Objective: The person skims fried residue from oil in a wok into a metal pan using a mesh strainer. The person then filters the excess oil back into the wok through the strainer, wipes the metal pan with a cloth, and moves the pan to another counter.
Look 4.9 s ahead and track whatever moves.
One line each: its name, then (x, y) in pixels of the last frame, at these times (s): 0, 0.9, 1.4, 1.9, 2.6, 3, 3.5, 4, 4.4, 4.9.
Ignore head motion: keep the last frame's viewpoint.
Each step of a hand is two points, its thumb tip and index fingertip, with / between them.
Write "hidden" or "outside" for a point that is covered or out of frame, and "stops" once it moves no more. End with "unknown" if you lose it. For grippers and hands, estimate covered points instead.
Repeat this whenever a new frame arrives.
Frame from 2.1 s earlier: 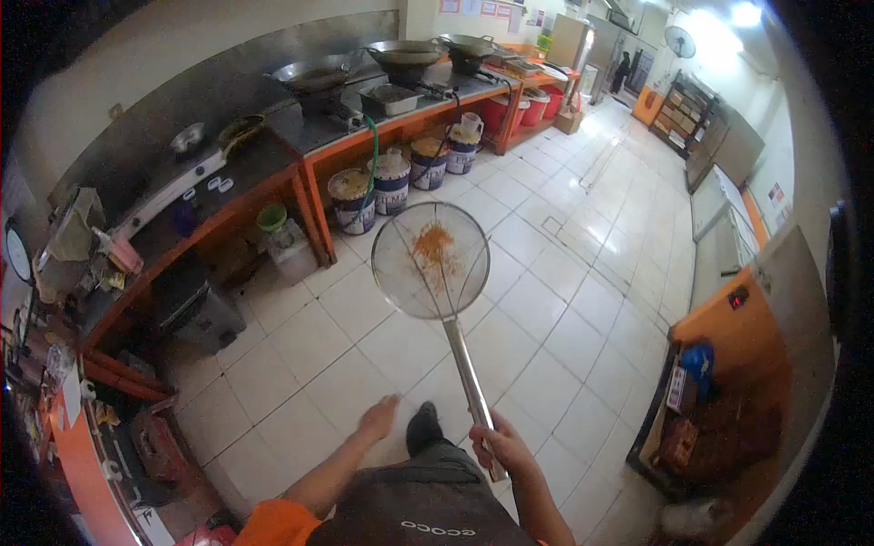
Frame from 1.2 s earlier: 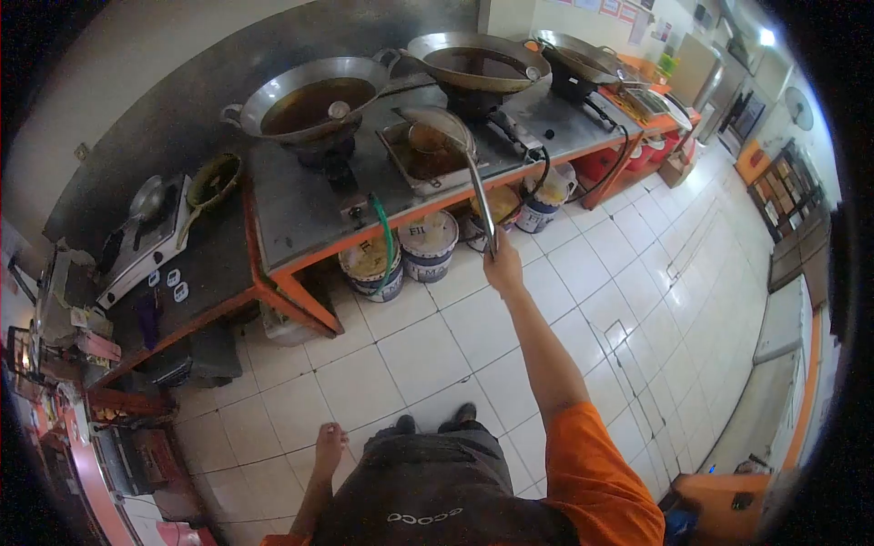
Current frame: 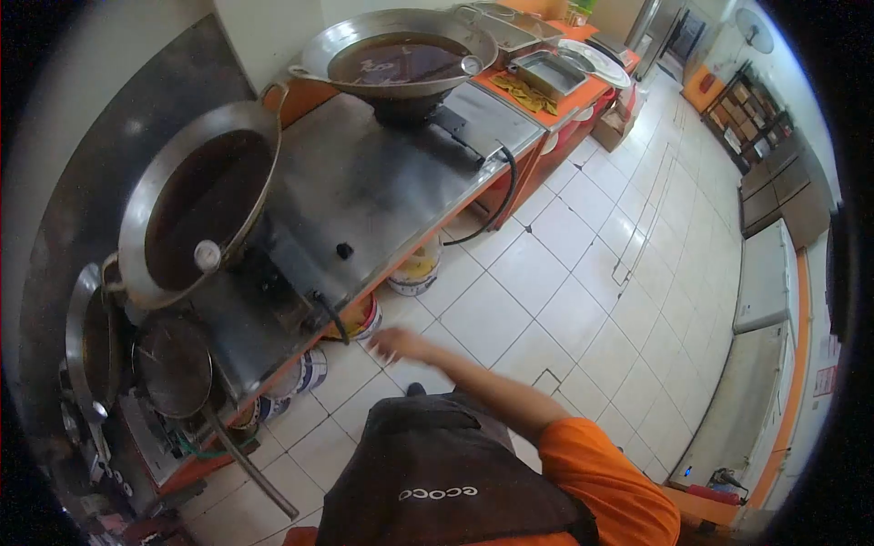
black stove knob: (310, 324) (309, 336) (390, 288) (497, 186) (491, 170) stops
left hand: (333, 469)/(331, 469) (315, 322)/(309, 330) (399, 278)/(396, 285) (507, 184)/(500, 191) (467, 259)/(458, 263) (474, 263)/(462, 263) (471, 276)/(459, 275) (483, 281)/(471, 282) (490, 307)/(479, 308) (477, 343)/(468, 343)
right hand: (380, 344)/(369, 346) (515, 229)/(515, 242) (491, 224)/(488, 234) (507, 173)/(504, 181) (497, 159)/(496, 162) (498, 157)/(494, 162) (497, 154)/(494, 161) (497, 154)/(495, 162) (494, 164)/(499, 166) (496, 164)/(498, 164)

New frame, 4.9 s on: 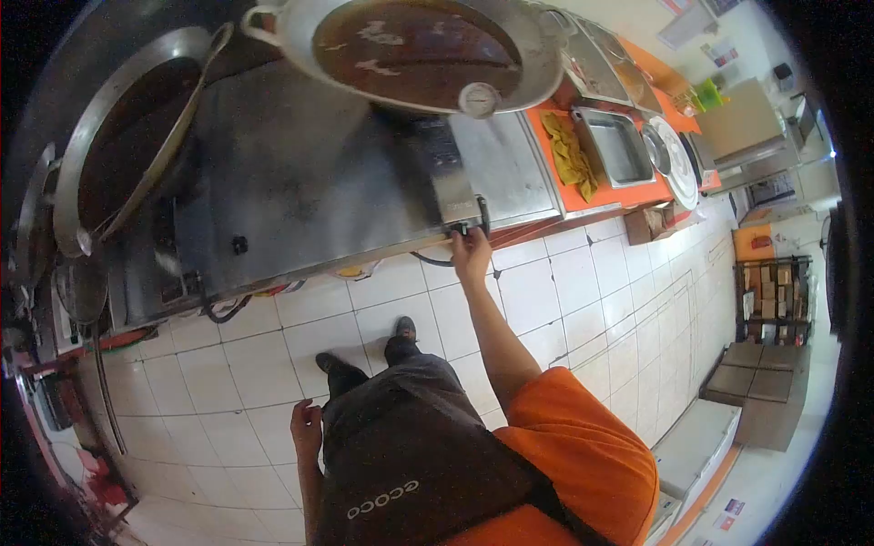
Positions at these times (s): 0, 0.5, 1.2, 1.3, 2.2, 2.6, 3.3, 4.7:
large long-handled mesh skimmer: (82, 296) (82, 296) (82, 296) (82, 296) (82, 296) (80, 285) (70, 279) hidden
black stove knob: (462, 228) (224, 337) (179, 314) (177, 313) (163, 315) (167, 320) (168, 312) (158, 311)
left hand: (318, 407)/(312, 401) (230, 434)/(226, 428) (198, 467)/(196, 463) (193, 465)/(192, 461) (124, 424)/(131, 419) (104, 410)/(113, 401) (98, 430)/(103, 423) unknown
right hand: (459, 232)/(463, 233) (239, 331)/(237, 338) (192, 301)/(184, 309) (189, 301)/(182, 306) (183, 302)/(174, 309) (188, 309)/(178, 317) (189, 298)/(180, 305) (167, 399)/(173, 394)

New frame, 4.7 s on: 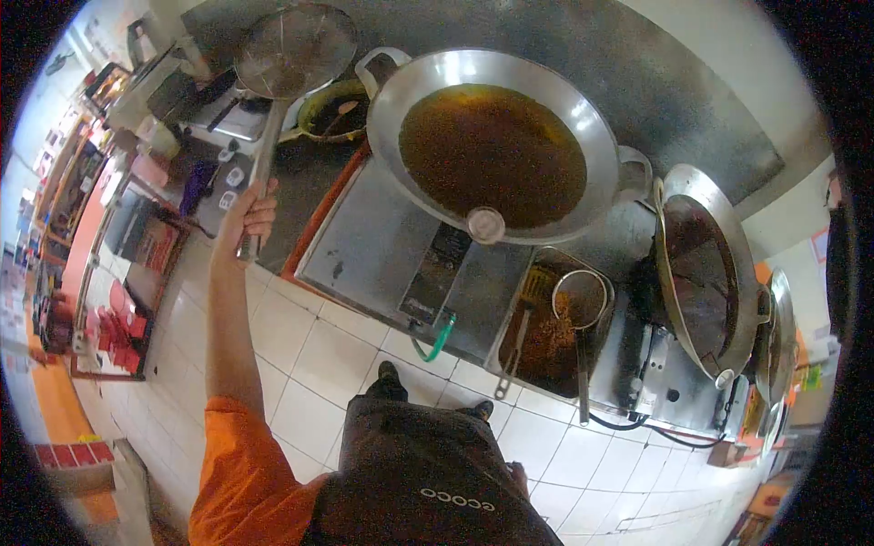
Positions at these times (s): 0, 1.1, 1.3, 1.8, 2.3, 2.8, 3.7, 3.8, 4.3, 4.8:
large long-handled mesh skimmer: (294, 57) (339, 85) stops
slotted metal spatula: (522, 328) (522, 328) (537, 327) (548, 346) (545, 347) (538, 280) (324, 117) (325, 119) (325, 119) hidden
left hand: (253, 183)/(276, 182) (301, 204)/(325, 206) (305, 243)/(326, 245) (383, 331)/(395, 330) (365, 338)/(376, 340) (276, 292)/(290, 295) (231, 314)/(243, 311) (236, 311)/(250, 311) (299, 328)/(309, 336) (454, 411)/(458, 409)
right hand: (512, 464)/(511, 459) (514, 380)/(504, 380) (520, 383)/(517, 388) (530, 425)/(535, 417) (517, 424)/(521, 418) (477, 381)/(481, 366) (304, 138)/(302, 145) (284, 152)/(282, 160) (400, 368)/(399, 378) (593, 412)/(591, 413)

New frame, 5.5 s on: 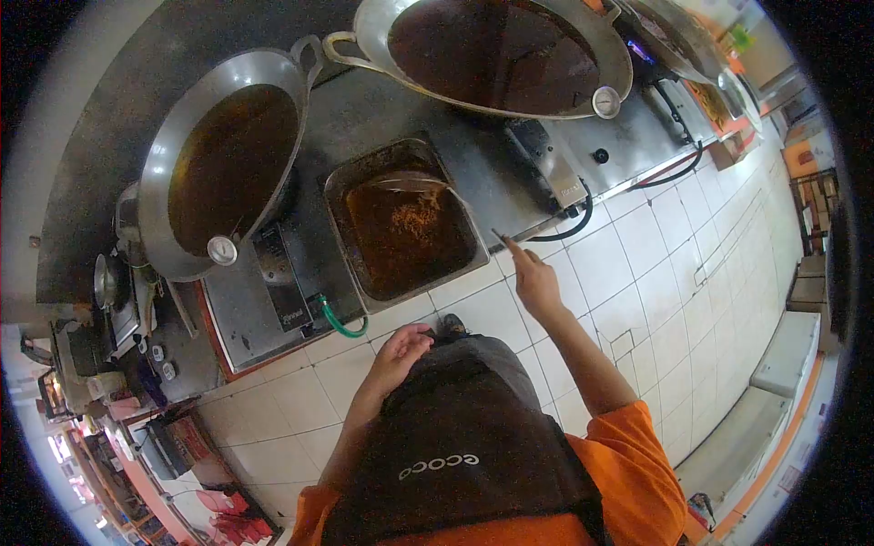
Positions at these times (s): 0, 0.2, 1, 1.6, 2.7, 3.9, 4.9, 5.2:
small wire-handled mesh strainer: (410, 184) (403, 183) (420, 143) (391, 183) (684, 172) (672, 2) (664, 31) (646, 42)
rectangular metal pan with oily residue: (404, 222) (404, 222) (404, 231) (406, 247) (683, 223) (655, 125) stops
left hand: (426, 342)/(428, 329) (426, 343)/(428, 330) (367, 281)/(353, 276) (363, 289)/(350, 297) (661, 235)/(651, 240) (651, 164)/(641, 170) (619, 286)/(613, 287) (614, 285)/(608, 286)
right hand: (519, 262)/(510, 238) (521, 264)/(509, 237) (496, 252)/(495, 248) (480, 295)/(477, 293) (717, 278)/(711, 274) (725, 42)/(724, 37) (715, 69)/(713, 65) (717, 68)/(711, 65)

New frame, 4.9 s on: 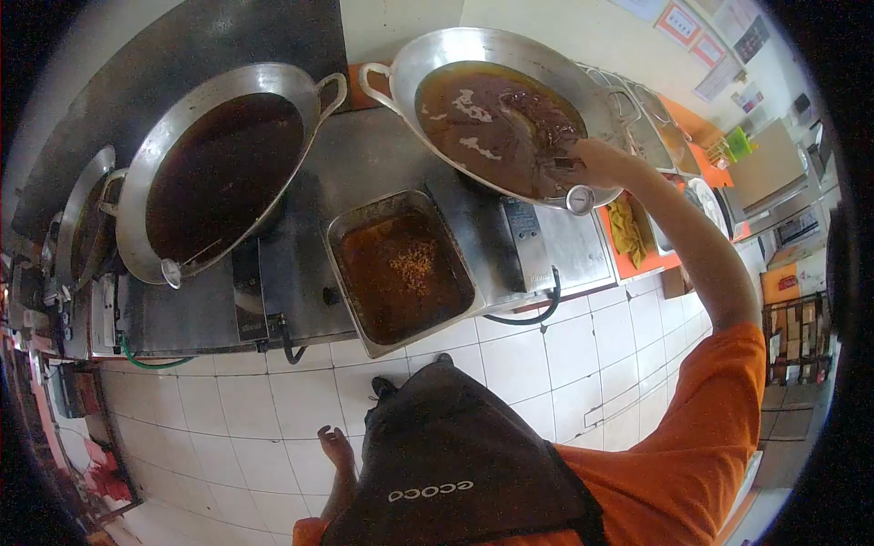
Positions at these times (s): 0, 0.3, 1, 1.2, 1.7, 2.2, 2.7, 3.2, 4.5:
small wire-handled mesh strainer: (522, 116) (468, 137) (450, 116) (456, 90) (475, 111) (422, 234) (432, 280) (432, 270) (574, 66)
right hand: (576, 176)/(580, 169) (567, 174)/(563, 169) (575, 156)/(561, 163) (581, 148)/(565, 154) (593, 165)/(583, 163) (564, 311)/(556, 295) (539, 347)/(528, 326) (538, 346)/(529, 324) (629, 109)/(626, 100)

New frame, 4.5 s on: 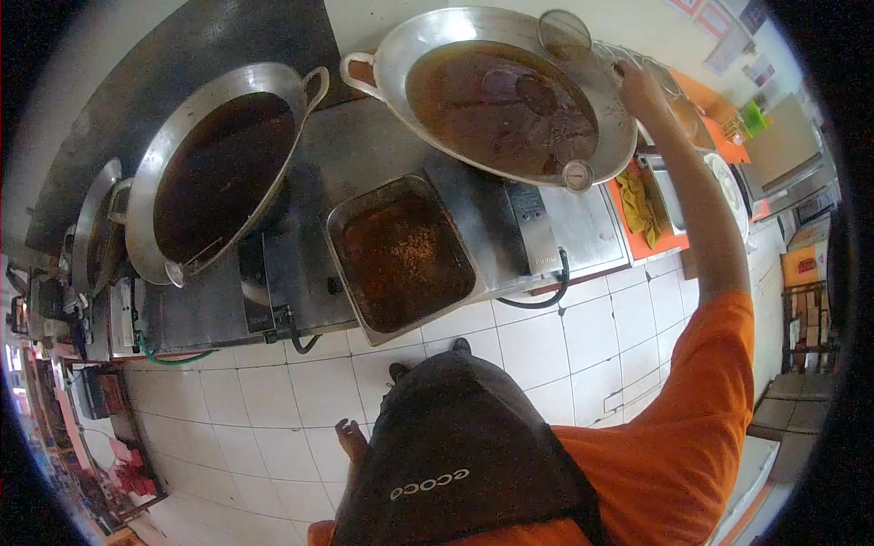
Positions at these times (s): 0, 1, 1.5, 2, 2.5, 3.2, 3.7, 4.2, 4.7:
small wire-handled mesh strainer: (565, 37) (461, 102) (432, 106) (441, 69) (460, 59) (428, 110) (403, 264) (414, 268) (417, 267)
right hand: (628, 78)/(625, 69) (549, 131)/(531, 124) (560, 131)/(541, 126) (577, 117)/(557, 112) (592, 114)/(574, 108) (585, 164)/(573, 158) (522, 324)/(510, 308) (530, 336)/(520, 319) (532, 333)/(522, 316)

